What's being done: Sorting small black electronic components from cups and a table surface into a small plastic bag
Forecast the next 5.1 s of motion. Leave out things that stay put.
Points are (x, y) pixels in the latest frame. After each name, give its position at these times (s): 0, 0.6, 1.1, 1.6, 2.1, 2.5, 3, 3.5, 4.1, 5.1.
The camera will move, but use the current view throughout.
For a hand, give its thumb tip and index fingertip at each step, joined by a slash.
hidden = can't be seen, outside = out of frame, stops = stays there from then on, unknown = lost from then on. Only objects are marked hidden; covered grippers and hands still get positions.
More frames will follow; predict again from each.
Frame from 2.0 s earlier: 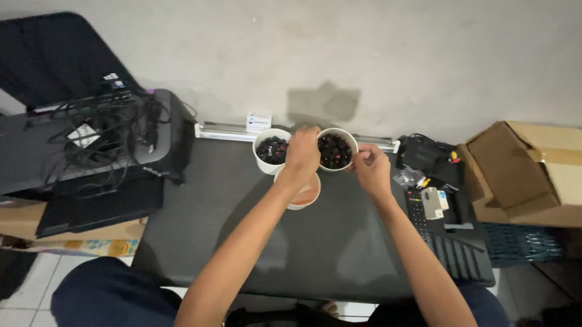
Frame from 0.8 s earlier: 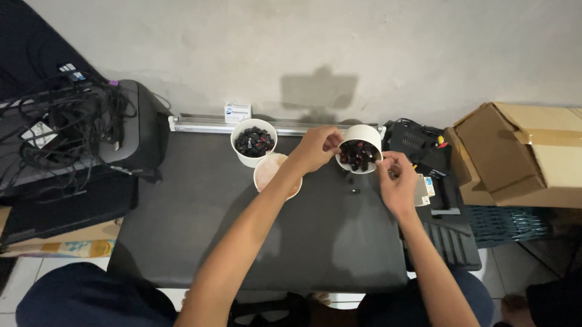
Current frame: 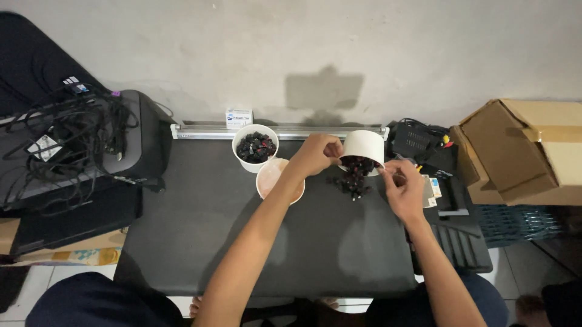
white paper cup with cream interior: (363, 152) (365, 152) (363, 162) (363, 164) (367, 158) (369, 155) (372, 135) (318, 140) (299, 149) (295, 149)
left hand: (342, 164)/(341, 156) (344, 166)/(341, 160) (338, 171)/(339, 166) (338, 170)/(340, 165) (343, 163)/(344, 153) (348, 158)/(346, 150) (354, 138)/(346, 132) (299, 140)/(300, 119) (267, 164)/(270, 154) (269, 164)/(271, 153)
right hand: (381, 169)/(384, 167) (383, 171)/(384, 170) (378, 182)/(378, 183) (375, 186)/(376, 186) (379, 182)/(375, 183) (378, 180)/(376, 181) (380, 160)/(383, 157) (341, 130)/(342, 124) (320, 132)/(316, 128) (304, 169)/(305, 165)

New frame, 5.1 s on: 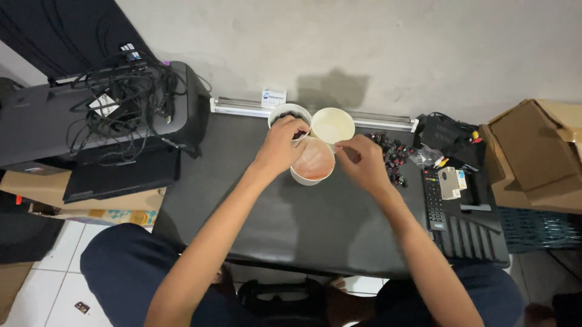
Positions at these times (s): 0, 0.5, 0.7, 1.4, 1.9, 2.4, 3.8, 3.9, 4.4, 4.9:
small clear plastic bag: hidden (314, 158) (317, 154) (309, 199) (307, 207) stops
left hand: (304, 142)/(307, 132) (308, 161)/(317, 151) (309, 155)/(320, 146) (303, 196)/(300, 183) (303, 198)/(304, 189) (294, 194)/(293, 180) (299, 199)/(303, 198) stops
right hand: (337, 149)/(338, 145) (324, 162)/(325, 152) (325, 159)/(327, 152) (311, 210)/(308, 213) (315, 212)/(321, 220) (313, 216)/(320, 223) (401, 194)/(400, 192) (399, 194)/(397, 192) (406, 200)/(404, 197) (395, 199)/(396, 198)

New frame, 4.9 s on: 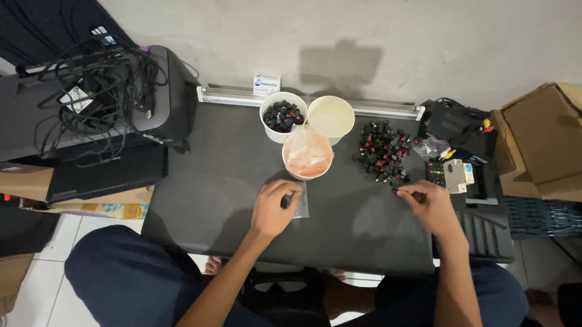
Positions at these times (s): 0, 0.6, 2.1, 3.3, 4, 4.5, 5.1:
small black component: (396, 191) (334, 187) (325, 190) stops
small black component: hidden hidden (406, 175) (400, 190) (367, 193) (337, 193) (331, 191)
left hand: (296, 193)/(300, 192) (298, 194)/(302, 192) (298, 194)/(302, 194) (297, 193)/(301, 193) (298, 194)/(302, 193) (324, 218)/(320, 196) (323, 219)/(319, 195)
right hand: (398, 192)/(399, 192) (339, 190)/(338, 188) (415, 173)/(413, 172) (404, 199)/(409, 194) (368, 193)/(369, 195) (342, 194)/(342, 193) (336, 199)/(335, 191)

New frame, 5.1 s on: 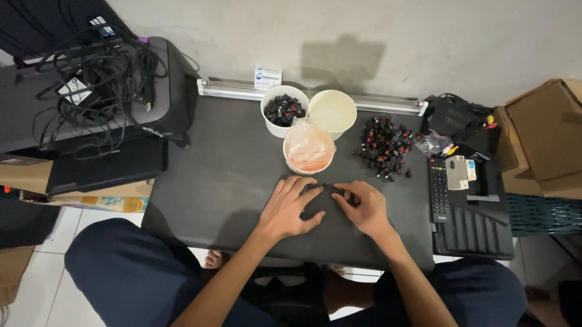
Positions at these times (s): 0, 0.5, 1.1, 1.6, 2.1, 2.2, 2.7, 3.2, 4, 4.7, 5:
left hand: (323, 215)/(320, 191) (322, 216)/(321, 193) (321, 216)/(321, 190) (322, 214)/(321, 189) (321, 214)/(321, 189) (321, 214)/(322, 188) (321, 213)/(321, 188) (321, 214)/(321, 189) (320, 212)/(320, 190) (314, 199)/(316, 192) (314, 198)/(316, 192)
right hand: (336, 195)/(336, 187) (335, 194)/(335, 187) (336, 193)/(336, 185) (335, 193)/(336, 185) (336, 193)/(337, 185) (335, 193)/(337, 186) (336, 193)/(338, 186) (335, 196)/(337, 184) (339, 192)/(342, 183) (414, 174)/(413, 171) (419, 175)/(419, 174)

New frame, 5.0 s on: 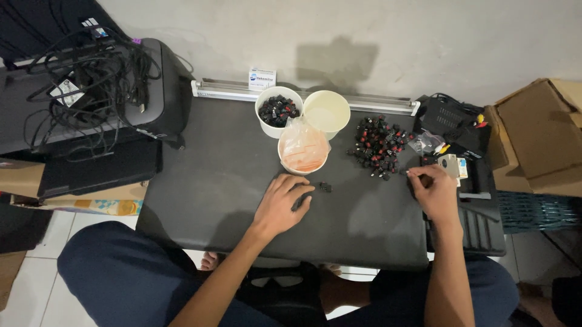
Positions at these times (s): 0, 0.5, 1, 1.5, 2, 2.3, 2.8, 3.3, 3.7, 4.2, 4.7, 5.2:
small black component: hidden hidden hidden hidden (394, 173) (396, 172) (391, 186) (329, 196) (321, 196) (323, 191) stops
left hand: (310, 197)/(312, 191) (310, 198)/(312, 192) (309, 197)/(311, 191) (310, 197)/(312, 191) (307, 195)/(310, 190) (302, 188)/(305, 186) (301, 187)/(304, 188) (307, 194)/(309, 192) (313, 201)/(311, 196) (316, 204)/(313, 196) (316, 203)/(315, 190) (317, 194)/(315, 188)
right hand: (413, 173)/(413, 172) (407, 172)/(405, 171) (413, 173)/(412, 170) (412, 180)/(412, 173) (397, 171)/(396, 172) (401, 170)/(401, 170) (400, 193)/(394, 189) (334, 200)/(333, 199) (325, 202)/(327, 195) (328, 195)/(332, 188) stops

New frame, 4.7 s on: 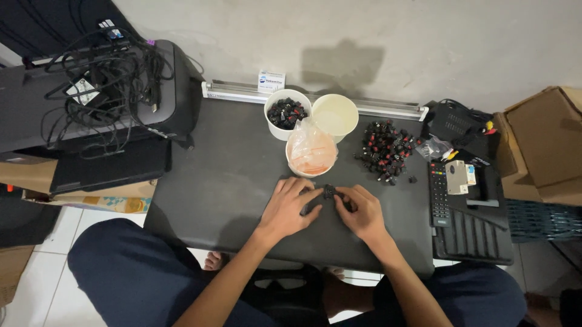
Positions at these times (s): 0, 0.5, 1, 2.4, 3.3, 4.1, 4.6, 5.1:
small black component: hidden hidden hidden hidden hidden (399, 164) (401, 167) (338, 177)
left hand: (321, 206)/(321, 193) (322, 197)/(321, 191) (323, 198)/(323, 192) (321, 195)/(319, 191) (316, 194)/(318, 194) stops
right hand: (337, 197)/(337, 192) (336, 196)/(337, 192) (336, 196)/(338, 189) (357, 184)/(358, 180) (400, 164)/(403, 165) (403, 171)/(399, 165) (401, 170)/(403, 166) (340, 179)/(342, 176)

